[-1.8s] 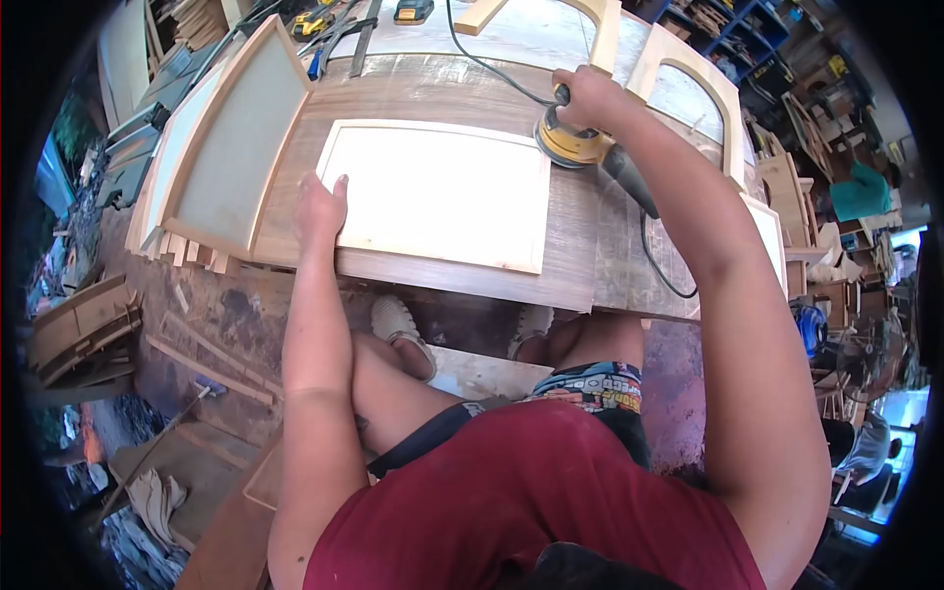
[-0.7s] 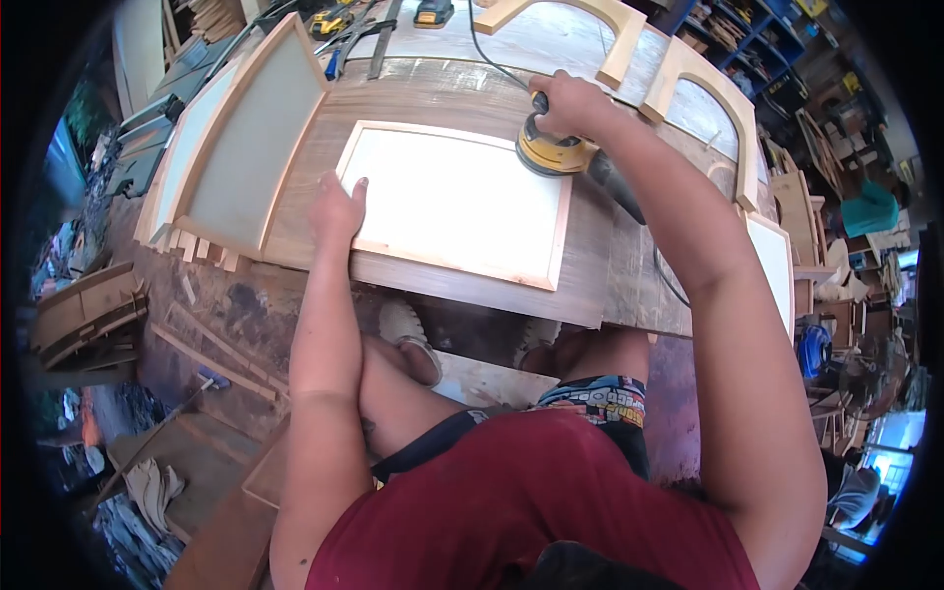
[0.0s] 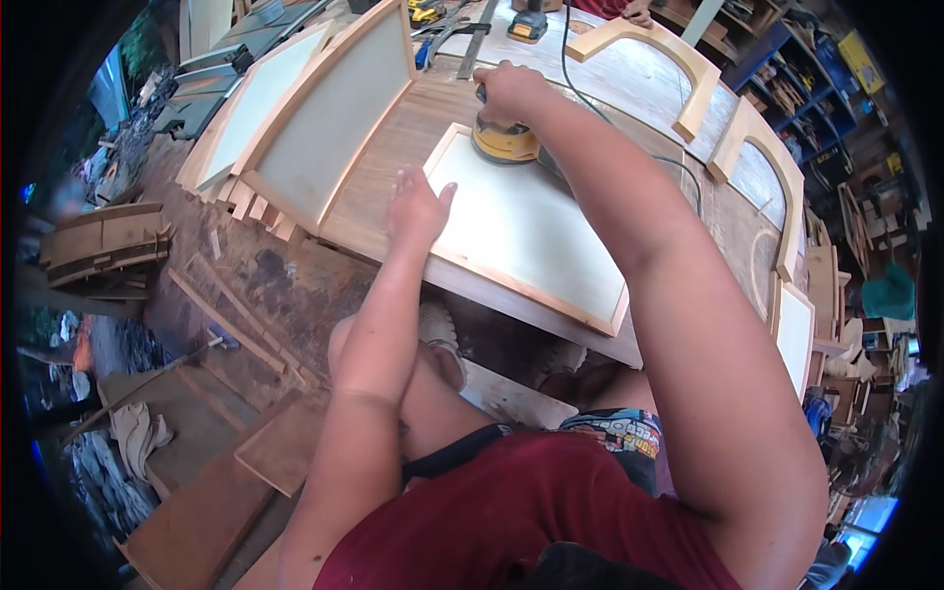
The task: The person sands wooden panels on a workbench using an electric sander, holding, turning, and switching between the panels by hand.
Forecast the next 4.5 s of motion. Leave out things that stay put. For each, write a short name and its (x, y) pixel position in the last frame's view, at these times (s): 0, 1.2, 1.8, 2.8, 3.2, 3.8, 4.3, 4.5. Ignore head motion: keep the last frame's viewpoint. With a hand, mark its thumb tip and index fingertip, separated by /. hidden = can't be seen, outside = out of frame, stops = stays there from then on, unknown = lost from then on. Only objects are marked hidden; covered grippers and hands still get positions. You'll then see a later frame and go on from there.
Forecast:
yellow and black electric orbital sander: (507, 133) (641, 219) (529, 156) (494, 148) (544, 164) (490, 146) (493, 147) (508, 152)
white rectangular panel with wooden frame: (524, 226) (544, 248) (543, 250) (545, 258) (551, 255) (548, 259) (550, 261) (555, 264)
left hand: (452, 183)/(415, 166) (452, 206)/(422, 184) (470, 214)/(427, 180) (479, 216)/(432, 185) (482, 218)/(437, 185) (487, 220)/(442, 185) stops
right hand: (487, 112)/(474, 76) (641, 194)/(636, 161) (509, 129)/(501, 95) (474, 126)/(465, 91) (527, 138)/(519, 102) (470, 121)/(459, 85) (473, 119)/(463, 85) (490, 125)/(481, 89)

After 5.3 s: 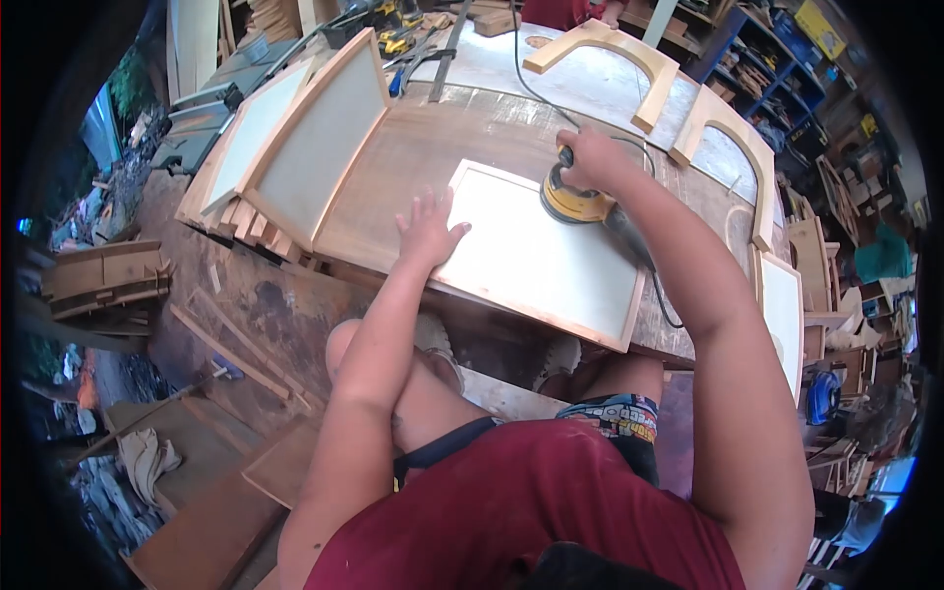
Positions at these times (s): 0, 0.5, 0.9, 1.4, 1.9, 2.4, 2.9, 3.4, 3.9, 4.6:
yellow and black electric orbital sander: (580, 193) (594, 202) (575, 192) (637, 226) (654, 240) (632, 194) (638, 215) (639, 237) (637, 271) (594, 271)
white rectangular panel with wooden frame: (543, 252) (543, 253) (542, 257) (538, 259) (544, 256) (527, 235) (522, 227) (529, 218) (530, 209) (526, 201)
left hand: (467, 223)/(444, 188) (470, 153)/(458, 160) (467, 154)/(465, 156) (461, 153)/(457, 153) (492, 171)/(485, 163) (468, 154)/(457, 148) (464, 149)/(451, 140) (527, 285)/(527, 229) (537, 269)/(528, 214) (473, 259)/(466, 206)
right hand: (569, 172)/(562, 143) (588, 180)/(580, 152) (568, 172)/(559, 144) (638, 205)/(633, 179) (655, 216)/(652, 188) (627, 173)/(622, 144) (635, 194)/(630, 168) (636, 213)/(628, 183) (633, 251)/(628, 221) (588, 249)/(581, 217)

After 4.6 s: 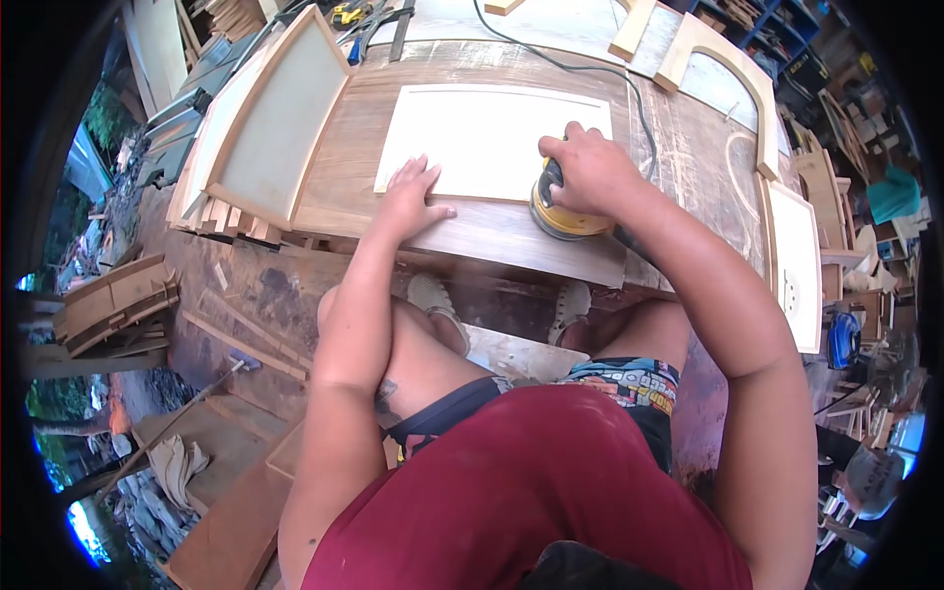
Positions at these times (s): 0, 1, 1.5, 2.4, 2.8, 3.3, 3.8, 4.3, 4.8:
yellow and black electric orbital sander: (574, 206) (478, 185) (448, 154) (402, 151) (397, 150) (396, 148) (395, 147) (393, 143) (400, 150)
left hand: (448, 211)/(435, 158) (490, 183)/(463, 146) (451, 168)/(428, 139) (408, 166)/(389, 141) (402, 166)/(383, 143) (402, 164)/(384, 141) (402, 162)/(382, 139) (398, 153)/(383, 134) (407, 165)/(389, 144)
right hand: (563, 183)/(551, 149) (452, 162)/(431, 132) (564, 129)/(582, 109) (580, 141)/(591, 120) stops

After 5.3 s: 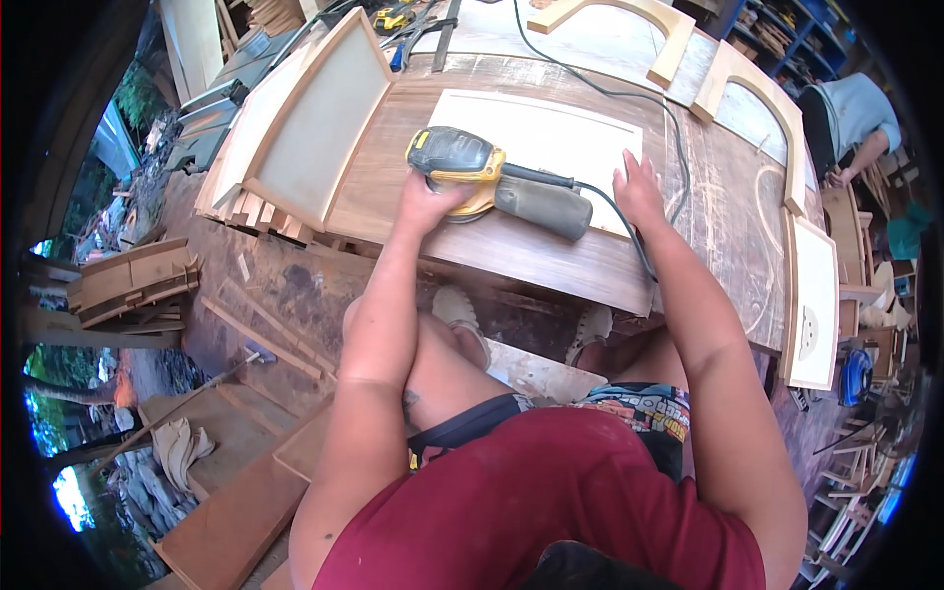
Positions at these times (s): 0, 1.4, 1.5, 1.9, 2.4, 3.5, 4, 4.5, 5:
yellow and black electric orbital sander: (463, 168) (437, 158) (436, 158) (438, 159) (466, 169) (449, 163) (431, 155) (442, 163) (482, 178)
left hand: (470, 184)/(453, 157) (443, 175)/(423, 149) (442, 173)/(421, 147) (442, 176)/(423, 150) (471, 186)/(453, 158) (455, 178)/(433, 151) (438, 169)/(414, 143) (449, 180)/(427, 153) (487, 196)/(465, 161)

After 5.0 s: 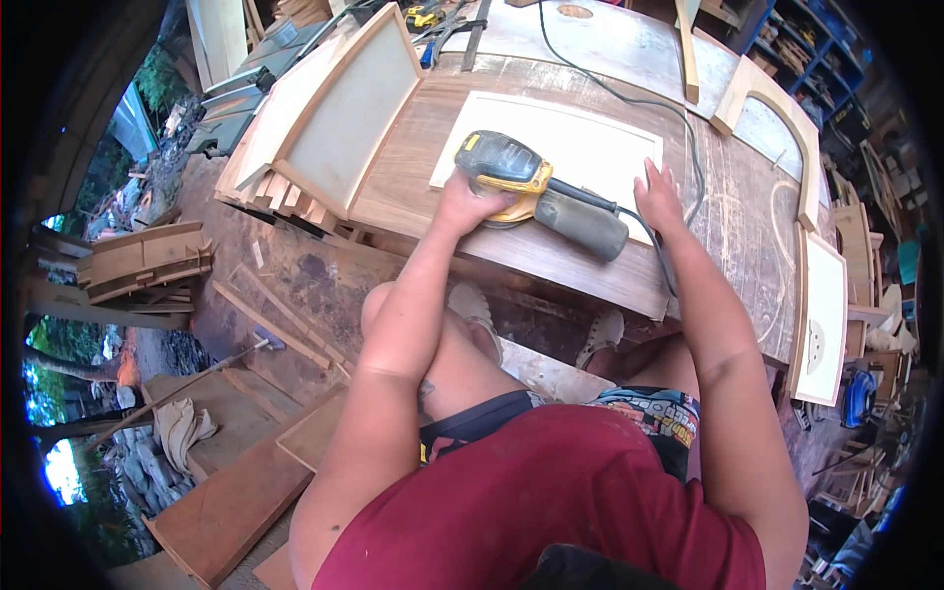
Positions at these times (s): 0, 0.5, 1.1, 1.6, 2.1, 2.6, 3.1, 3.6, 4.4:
yellow and black electric orbital sander: (509, 176) (546, 197) (585, 221) (629, 218) (632, 232) (676, 207) (676, 224) (678, 182) (487, 96)
white rectangular panel with wooden frame: (555, 161) (553, 159) (554, 163) (555, 166) (557, 169) (567, 178) (568, 179) (554, 177) (527, 172)
left hand: (513, 193)/(493, 158) (549, 206)/(527, 161) (556, 222)/(544, 188) (551, 220)/(543, 209) (553, 222)/(543, 210) (555, 225)/(543, 210) (552, 227)/(541, 211) (559, 233)/(539, 217) (560, 245)/(551, 217)
right hand: (634, 177)/(648, 155) (521, 180)/(527, 131) (573, 217)/(561, 160) (625, 212)/(618, 155) (629, 226)/(619, 169) (673, 193)/(674, 145) (674, 214)/(671, 165) (677, 164)/(676, 126) (470, 80)/(462, 53)

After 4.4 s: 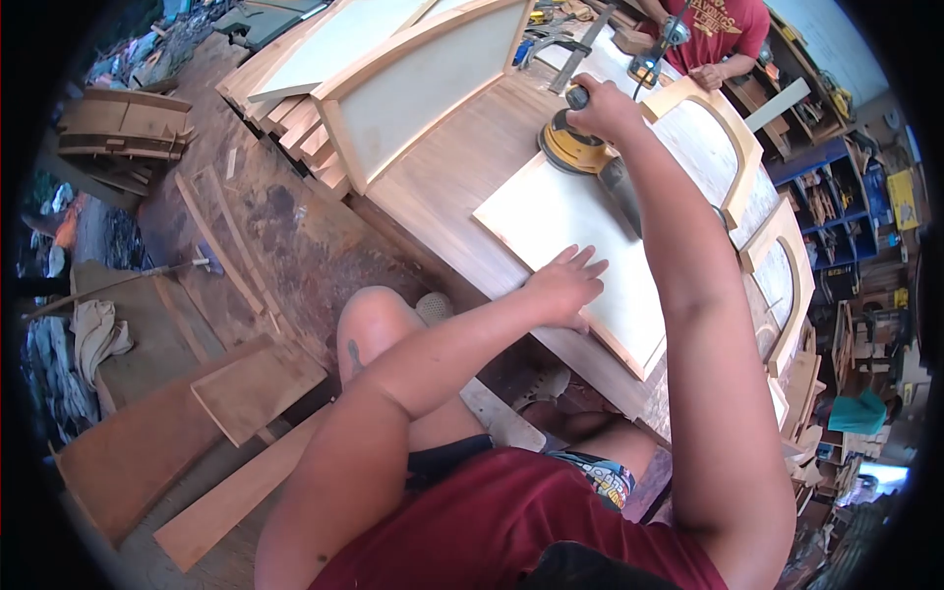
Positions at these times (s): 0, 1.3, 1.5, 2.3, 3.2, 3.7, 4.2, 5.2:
yellow and black electric orbital sander: (578, 140) (480, 198) (484, 197) (486, 191) (488, 190) (479, 204) (502, 179) (512, 181)
white rectangular panel with wooden frame: (590, 248) (575, 275) (575, 276) (575, 275) (580, 279) (583, 283) stops
left hand: (580, 324)/(582, 292) (575, 336)/(577, 304) (574, 337)/(580, 301) (576, 334)/(584, 295) (576, 340)/(584, 302) (583, 337)/(593, 298) (578, 345)/(581, 312) (580, 346)/(587, 311)
right hand: (573, 116)/(577, 81) (470, 183)/(455, 141) (472, 184)/(454, 142) (473, 178)/(457, 136) (477, 172)/(464, 129) (465, 187)/(451, 142) (488, 157)/(477, 114) (500, 159)/(492, 117)

